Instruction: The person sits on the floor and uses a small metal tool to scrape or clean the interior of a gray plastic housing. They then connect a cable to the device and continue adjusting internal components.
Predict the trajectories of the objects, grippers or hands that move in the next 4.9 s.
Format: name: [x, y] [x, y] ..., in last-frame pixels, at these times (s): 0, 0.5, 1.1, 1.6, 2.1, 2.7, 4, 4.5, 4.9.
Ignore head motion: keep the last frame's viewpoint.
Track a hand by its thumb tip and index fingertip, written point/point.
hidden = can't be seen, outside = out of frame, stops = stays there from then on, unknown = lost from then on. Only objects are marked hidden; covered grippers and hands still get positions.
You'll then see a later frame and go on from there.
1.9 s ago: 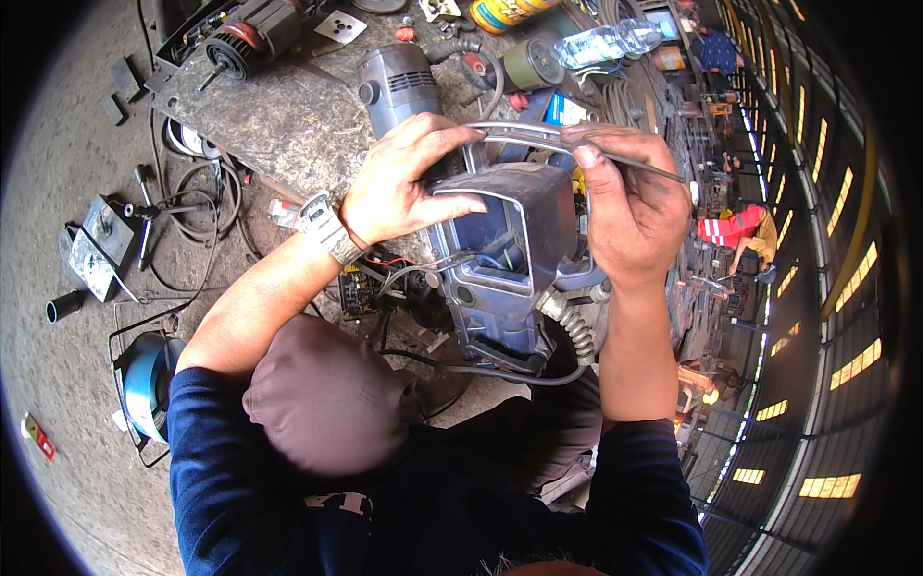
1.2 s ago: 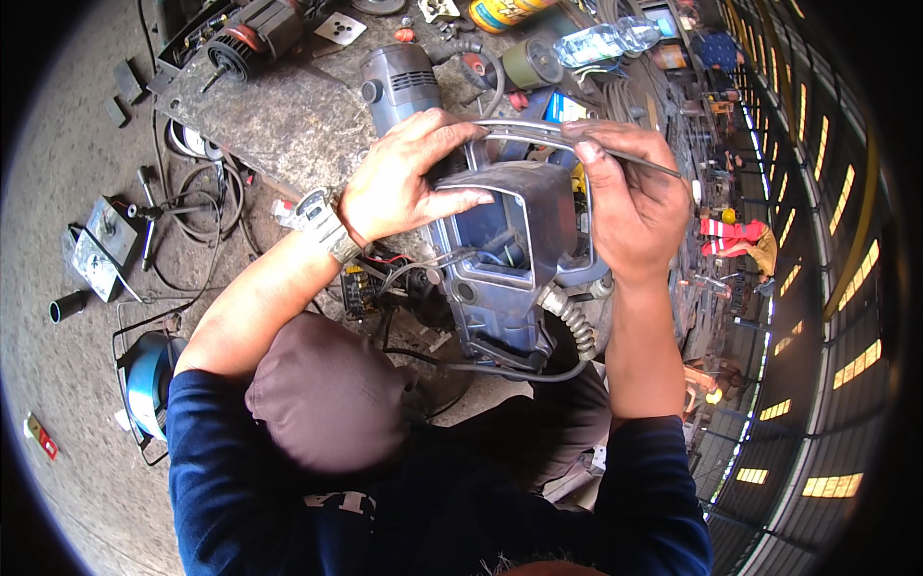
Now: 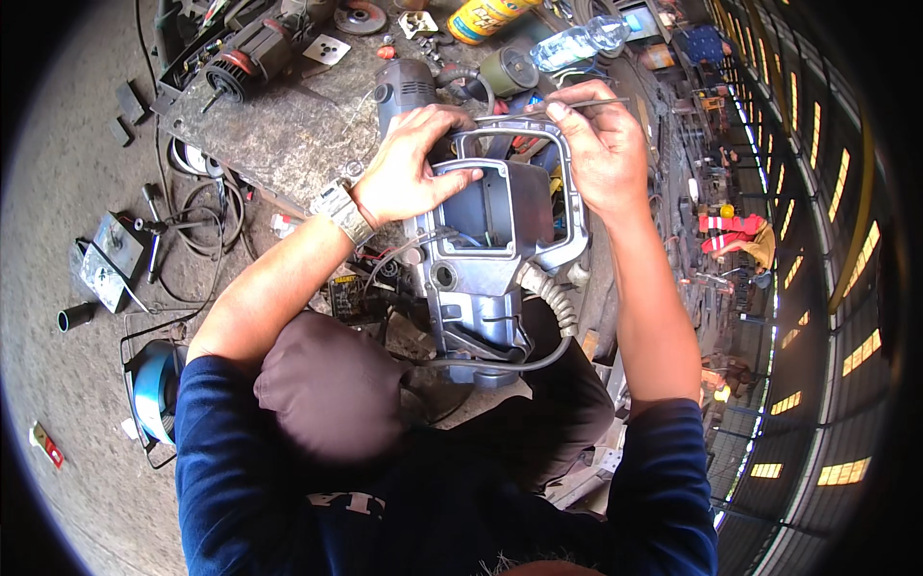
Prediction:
thin metal tool: [571, 107] [569, 158] [580, 117] [583, 121] [579, 121] [581, 122] [574, 125] [561, 139] [574, 110]
left hand: [472, 177]/[468, 127] [468, 189]/[457, 135] [464, 191]/[450, 139] [465, 191]/[449, 140] [440, 142]/[448, 119] [445, 144]/[458, 120] [440, 144]/[455, 123] [447, 147]/[449, 126] [444, 146]/[445, 128]
right hand: [552, 104]/[545, 104] [543, 149]/[548, 149] [546, 112]/[552, 115] [549, 112]/[557, 112] [542, 116]/[549, 117] [544, 116]/[550, 118] [536, 121]/[539, 120] [527, 131]/[537, 130] [537, 107]/[547, 99]

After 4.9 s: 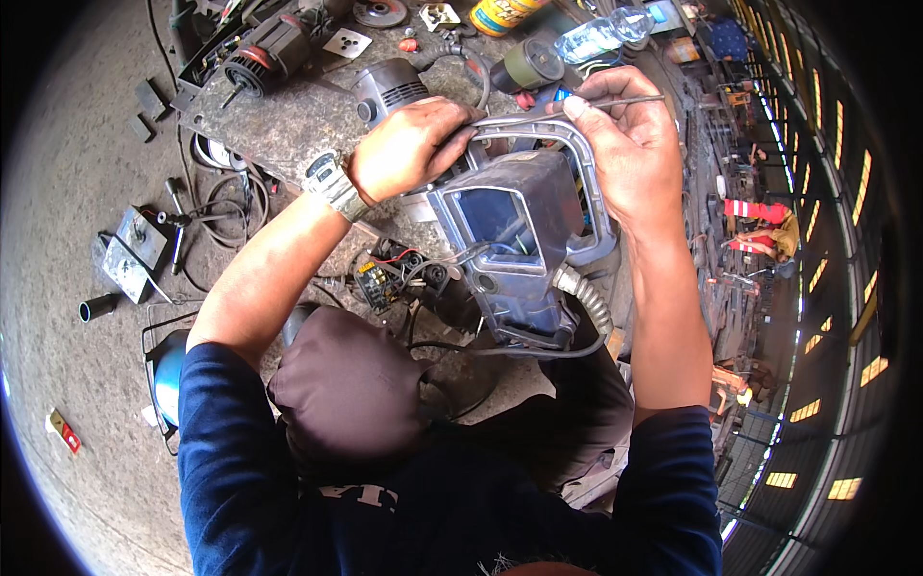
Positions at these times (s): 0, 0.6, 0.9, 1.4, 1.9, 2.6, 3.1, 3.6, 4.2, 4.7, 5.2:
gray power tool housing: [508, 235] [508, 236] [505, 237] [501, 235] [494, 233] [476, 211] [483, 214] [476, 220] [464, 204] [440, 188] [463, 187]
thin metal tool: [603, 102] [591, 124] [595, 125] [606, 120] [605, 121] [578, 89] [582, 88] [555, 280] [534, 360] [506, 363] [532, 334]
left hand: [470, 138]/[471, 120] [463, 139]/[464, 121] [461, 141]/[456, 126] [453, 139]/[461, 118] [452, 142]/[449, 130] [428, 136]/[430, 127] [437, 136]/[428, 125] [481, 130]/[446, 105] [466, 118]/[431, 109] [446, 100]/[395, 89] [433, 90]/[415, 99]
right hand: [565, 99]/[574, 91] [564, 122]/[565, 111] [567, 121]/[568, 103] [574, 115]/[576, 95] [580, 114]/[579, 92] [552, 82]/[549, 70] [559, 81]/[556, 70] [714, 237]/[717, 224] [548, 331]/[548, 326] [509, 339]/[505, 338] [550, 295]/[539, 294]

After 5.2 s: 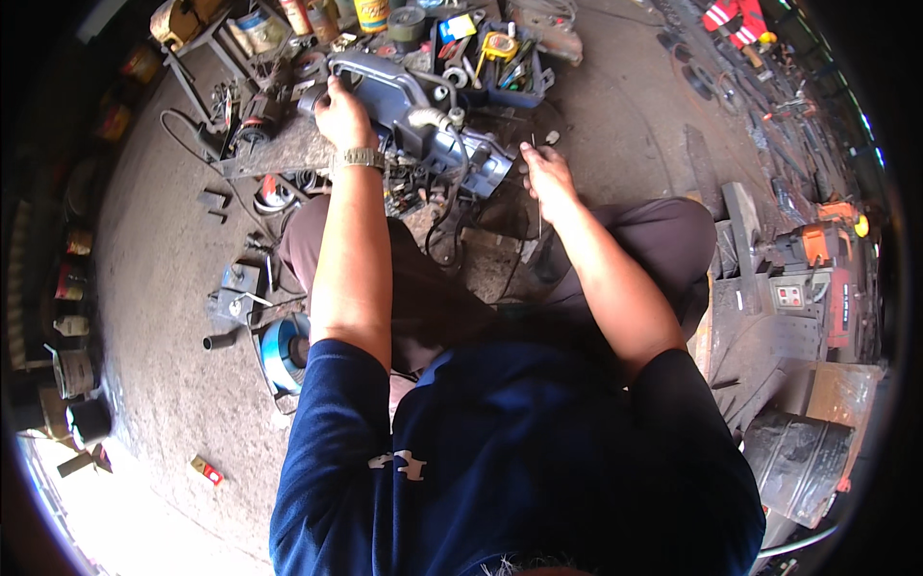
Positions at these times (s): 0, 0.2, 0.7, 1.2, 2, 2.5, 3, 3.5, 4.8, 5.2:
gray power tool housing: [408, 115] [402, 122] [392, 150] [396, 146] [401, 131] [421, 122] stops
thin metal tool: [538, 187] [520, 224] [500, 234] [513, 217] hidden hidden [540, 77] [552, 39] hidden hidden
gray cable with connector and blue wire: [457, 117] [457, 117] [457, 117] [457, 117] [473, 93] [482, 52] [515, 47] [518, 43] [521, 32] [528, 33]
left hand: [331, 76]/[336, 88] [318, 78]/[324, 79] [325, 103]/[324, 93] [325, 113]/[313, 104] [318, 101]/[303, 99] [460, 71]/[458, 55] [458, 51]/[446, 42] [472, 53]/[459, 41] [467, 26]/[460, 26] [470, 31]/[462, 30]
right hand: [522, 145]/[522, 154] [521, 164]/[510, 188] [517, 162]/[473, 182] [520, 142]/[484, 163] [468, 112]/[475, 96] [480, 74]/[475, 49] [531, 96]/[520, 92] [528, 55]/[514, 36] [514, 51]/[511, 48] [513, 51]/[521, 36]

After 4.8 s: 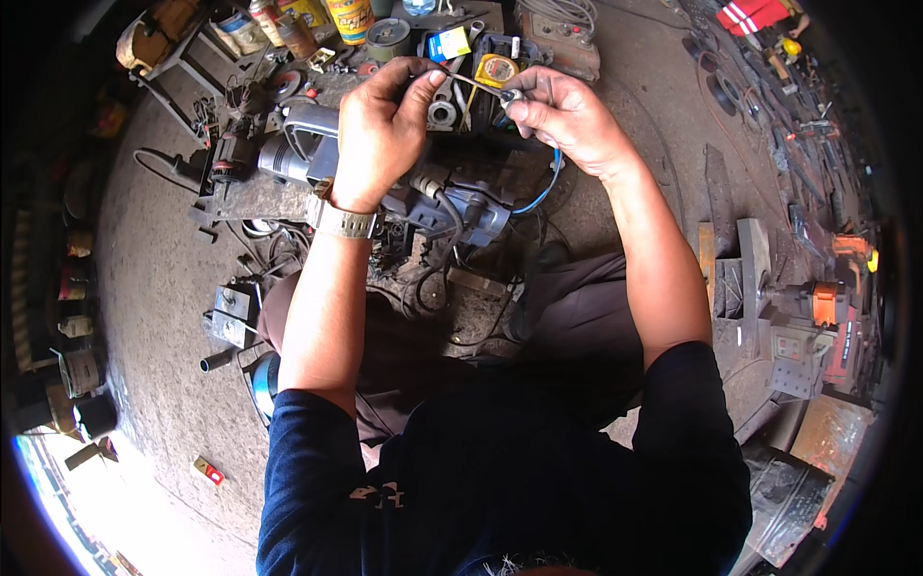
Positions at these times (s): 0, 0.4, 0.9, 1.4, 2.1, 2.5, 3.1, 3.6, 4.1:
gray cable with connector and blue wire: [511, 98] [521, 96] [519, 101] [490, 92] [496, 108] [453, 109] [531, 93] [514, 90] [435, 27]
left hand: [441, 79]/[435, 74] [446, 85]/[438, 78] [448, 84]/[442, 86] [429, 82]/[429, 85] [422, 76]/[425, 73] [440, 91]/[434, 90] [465, 103]/[459, 96] [459, 80]/[454, 80] [377, 48]/[393, 50]
right hand: [505, 111]/[502, 101] [505, 106]/[518, 82] [542, 52]/[525, 68] [429, 95]/[420, 92] [489, 115]/[475, 97] [481, 110]/[482, 88] [517, 108]/[517, 85] [503, 98]/[504, 84] [609, 93]/[614, 83]

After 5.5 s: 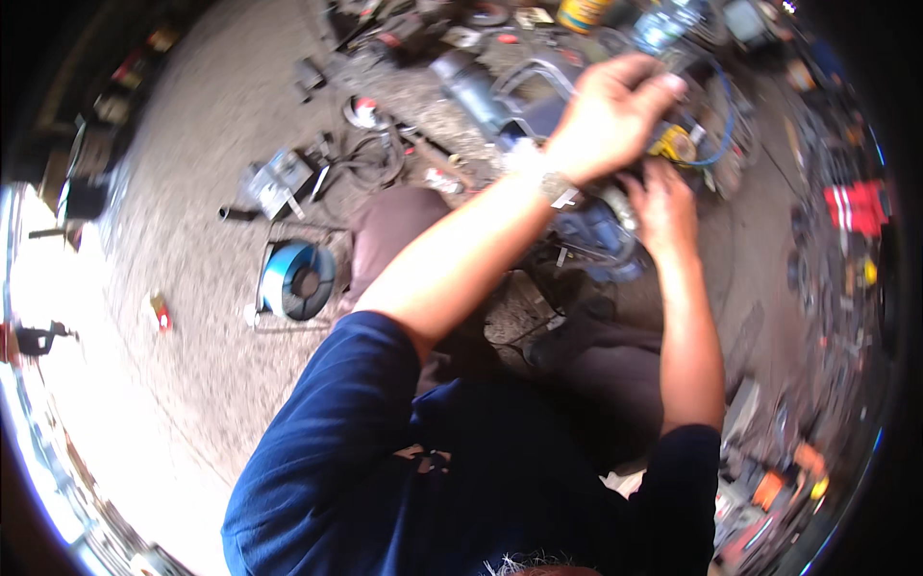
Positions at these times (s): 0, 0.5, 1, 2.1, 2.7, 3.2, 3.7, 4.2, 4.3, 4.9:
gray cable with connector and blue wire: [692, 60] [663, 52] [673, 56] [658, 120] hidden hidden [672, 136] [698, 148] [694, 150] [603, 157]
left hand: [672, 83]/[667, 88] [684, 83]/[675, 89] [687, 91]/[676, 94] [674, 83]/[666, 100] [691, 79]/[687, 83] [685, 92]/[671, 103] [637, 74]/[635, 69] [555, 132]/[569, 70] [557, 126]/[568, 65] [523, 50]/[528, 52]
right hand: [622, 175]/[637, 166] [629, 157]/[634, 152] [626, 150]/[631, 152] [612, 157]/[620, 152] [611, 162]/[625, 166] [654, 130]/[646, 132] [704, 113]/[704, 107] [705, 142]/[699, 131] [699, 147]/[693, 138] [601, 144]/[589, 122]

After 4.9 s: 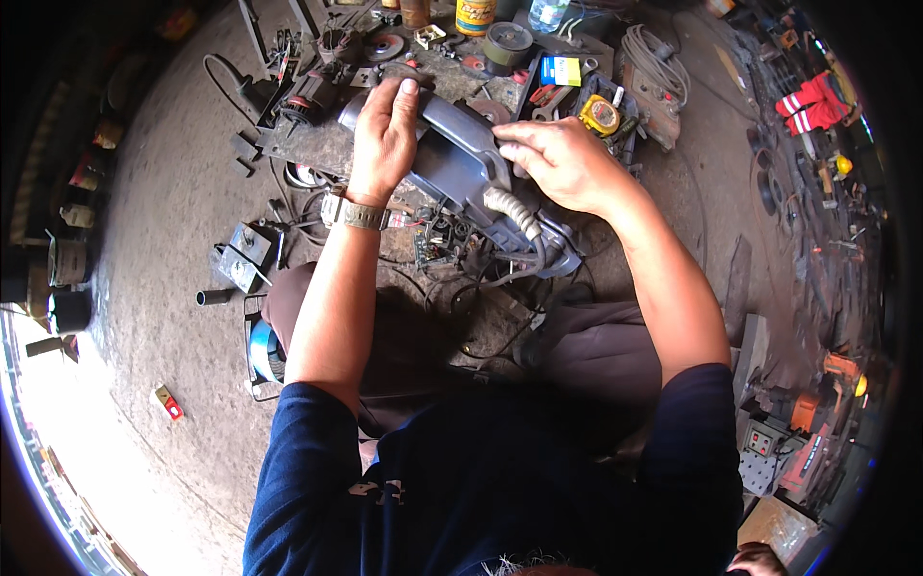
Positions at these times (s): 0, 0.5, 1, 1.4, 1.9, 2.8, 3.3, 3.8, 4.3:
gray power tool housing: [464, 180] [469, 178] [492, 177] [494, 175] [482, 178] [468, 179] [473, 179] [475, 175] [483, 171]
circuit board with wires: [436, 245] [436, 245] [436, 245] [436, 245] [434, 244] [371, 182] [388, 192] stops
small black plastic part: hidden hidden hidden hidden hidden hidden hidden [367, 163] [345, 160]
left hand: [412, 85]/[422, 84] [418, 83]/[424, 101] [425, 73]/[440, 86] [376, 114]/[381, 111] [439, 236]/[427, 221] [364, 163]/[348, 135] [376, 188]/[376, 139] [364, 173]/[360, 146] [336, 156]/[339, 147]
right hand: [509, 151]/[495, 132] [511, 150]/[494, 132] [519, 140]/[503, 122] [524, 138]/[510, 117] [511, 131]/[498, 113] [504, 136]/[491, 116] [506, 136]/[494, 117] [508, 131]/[497, 113] [513, 128]/[503, 111]

